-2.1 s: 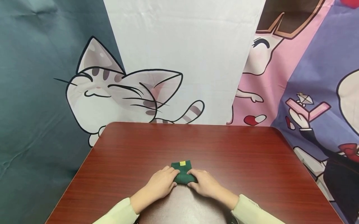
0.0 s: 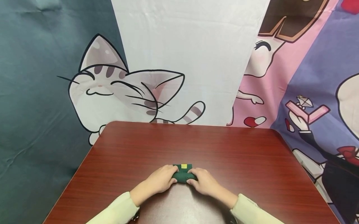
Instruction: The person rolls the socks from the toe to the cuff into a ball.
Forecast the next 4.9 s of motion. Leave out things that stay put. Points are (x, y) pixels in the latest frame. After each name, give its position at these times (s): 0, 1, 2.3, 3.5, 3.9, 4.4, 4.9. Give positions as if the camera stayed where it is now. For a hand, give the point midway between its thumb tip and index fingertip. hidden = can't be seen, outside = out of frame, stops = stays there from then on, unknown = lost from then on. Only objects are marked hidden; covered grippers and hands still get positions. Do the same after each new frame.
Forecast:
dark green pair of socks: (183, 174) (183, 177) (186, 172) (184, 171) (185, 170) (186, 169) (188, 166)
left hand: (177, 179) (178, 178) (179, 171) (179, 171) (180, 170) (179, 169) (181, 167)
right hand: (187, 179) (187, 180) (188, 174) (186, 171) (187, 171) (186, 170) (187, 165)

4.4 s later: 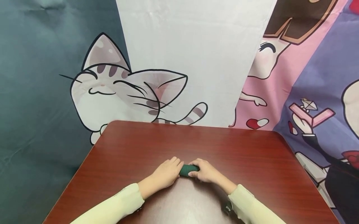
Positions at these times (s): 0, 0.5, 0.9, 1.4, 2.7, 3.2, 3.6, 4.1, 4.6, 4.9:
dark green pair of socks: (188, 170) (190, 167) (191, 166) (191, 168) (193, 169) stops
left hand: (181, 170) (183, 169) (187, 167) (189, 161) (193, 166) stops
right hand: (188, 171) (189, 166) (190, 168) (191, 174) (190, 176) (193, 173) (193, 172) (192, 174) (201, 166) (198, 165)

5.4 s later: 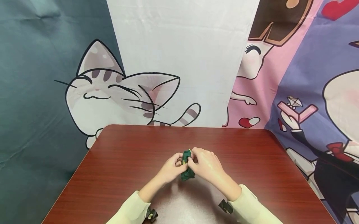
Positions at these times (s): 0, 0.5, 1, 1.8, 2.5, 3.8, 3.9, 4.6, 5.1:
dark green pair of socks: (188, 165) (188, 163) (188, 163) (193, 167) (187, 159) (182, 162) (183, 161) (180, 151) (184, 151)
left hand: (188, 163) (189, 162) (186, 164) (190, 171) (185, 153) (181, 159) (181, 158) (178, 148) (181, 149)
right hand: (191, 161) (192, 155) (194, 152) (192, 157) (190, 155) (190, 160) (190, 160) (186, 171) (185, 171)

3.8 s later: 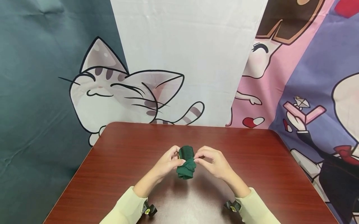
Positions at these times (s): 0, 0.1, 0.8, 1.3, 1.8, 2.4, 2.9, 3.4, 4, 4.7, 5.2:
dark green pair of socks: (186, 162) (187, 162) (183, 151) (188, 151) (185, 148) (189, 144) (191, 152) (190, 154) (189, 155) (190, 156) (190, 158)
left hand: (184, 159) (185, 159) (181, 149) (185, 149) (183, 145) (185, 143) (188, 150) (186, 151) stops
right hand: (194, 161) (194, 161) (190, 172) (189, 172) (185, 171) (187, 164) (196, 148) (195, 149) (193, 150) stops

